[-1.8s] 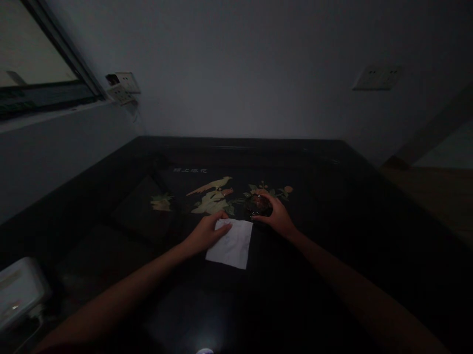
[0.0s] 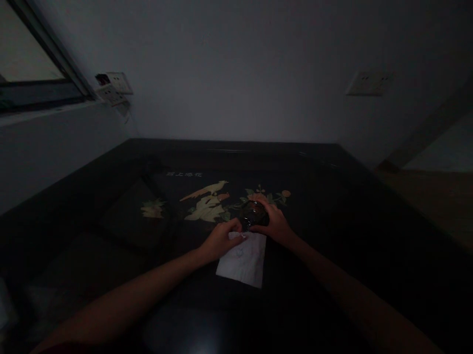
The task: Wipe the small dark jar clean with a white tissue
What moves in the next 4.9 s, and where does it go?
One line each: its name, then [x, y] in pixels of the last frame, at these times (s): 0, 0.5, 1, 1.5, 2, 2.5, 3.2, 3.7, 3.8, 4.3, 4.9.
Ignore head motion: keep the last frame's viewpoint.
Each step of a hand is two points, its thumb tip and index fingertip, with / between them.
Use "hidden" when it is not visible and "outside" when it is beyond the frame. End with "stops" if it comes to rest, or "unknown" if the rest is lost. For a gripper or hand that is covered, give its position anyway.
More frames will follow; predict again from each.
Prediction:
white tissue: [243, 259] [244, 260] [244, 258] [244, 252] [252, 252] [295, 209] [279, 219] [287, 216] [288, 215] [289, 215] [263, 212]
left hand: [245, 236]/[241, 234] [245, 243]/[243, 235] [247, 238]/[244, 236] [243, 230]/[245, 232] [251, 237]/[252, 238] [245, 224]/[243, 203] [255, 231]/[249, 201] [261, 232]/[247, 196] [260, 230]/[245, 195] [258, 230]/[246, 195] [255, 225]/[247, 193]
right hand: [250, 227]/[255, 201] [250, 228]/[255, 200] [251, 228]/[255, 202] [259, 216]/[260, 198] [254, 257]/[254, 250] [297, 206]/[297, 202] [281, 216]/[275, 211] [291, 215]/[287, 209] [293, 215]/[291, 208] [294, 214]/[291, 211] [272, 223]/[257, 212]

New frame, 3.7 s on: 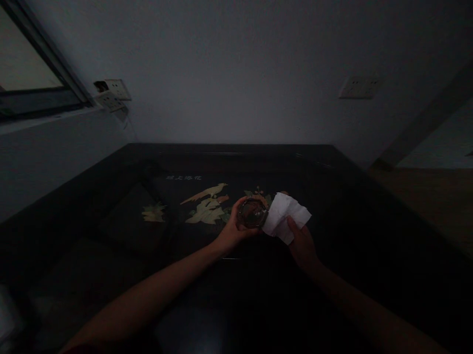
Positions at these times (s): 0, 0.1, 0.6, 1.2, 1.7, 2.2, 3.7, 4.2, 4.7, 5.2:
white tissue: [285, 216] [286, 215] [286, 215] [262, 213] [256, 216] [256, 218] [251, 217] [270, 216] [252, 220] [260, 224]
left hand: [260, 232]/[246, 198] [259, 230]/[244, 198] [257, 230]/[244, 197] [255, 226]/[246, 195] [248, 214]/[243, 192] [252, 223]/[245, 194] [243, 210]/[241, 194] [241, 209]/[254, 205] [239, 209]/[248, 200] [243, 217]/[246, 198]
right hand: [288, 215]/[284, 209] [290, 215]/[288, 209] [292, 214]/[288, 212] [271, 223]/[256, 213] [260, 221]/[249, 217] [263, 229]/[245, 216] [265, 223]/[250, 223] [279, 215]/[261, 202] [261, 226]/[246, 218] [259, 229]/[248, 222]

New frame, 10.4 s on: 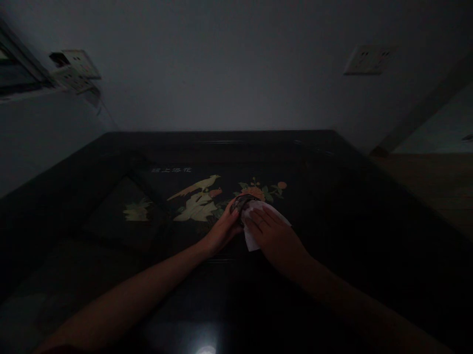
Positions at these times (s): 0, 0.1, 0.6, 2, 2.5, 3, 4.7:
right hand: [254, 231]/[244, 219] [255, 231]/[241, 221] [252, 236]/[242, 230] [255, 232]/[241, 222] [255, 232]/[242, 222] [254, 231]/[241, 228] [255, 234]/[242, 228]

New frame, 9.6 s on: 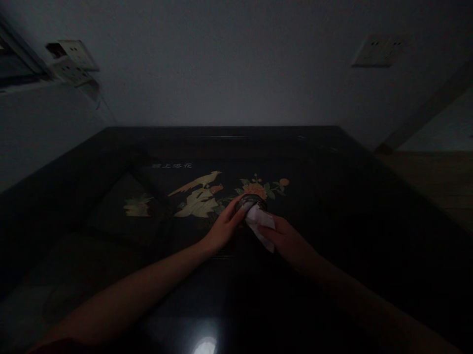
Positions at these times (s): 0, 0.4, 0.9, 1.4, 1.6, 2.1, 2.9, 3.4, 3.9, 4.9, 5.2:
white tissue: [261, 225] [256, 222] [258, 224] [255, 221] [254, 223] [255, 224] [256, 227] [262, 212] [258, 219] [259, 222] [258, 224]
left hand: [244, 209]/[248, 195] [241, 207]/[247, 195] [242, 206]/[247, 196] [243, 208]/[246, 194] [241, 206]/[246, 195] [240, 205]/[246, 196] [240, 203]/[251, 199] [256, 230]/[252, 206] [241, 205]/[253, 205] [243, 206]/[252, 204] [240, 202]/[255, 201]
right hand: [257, 226]/[242, 219] [261, 235]/[242, 228] [257, 231]/[242, 224] [255, 230]/[241, 220] [259, 236]/[242, 224] [257, 233]/[240, 225] [262, 235]/[242, 230] [265, 222]/[252, 226] [263, 229]/[246, 226] stops

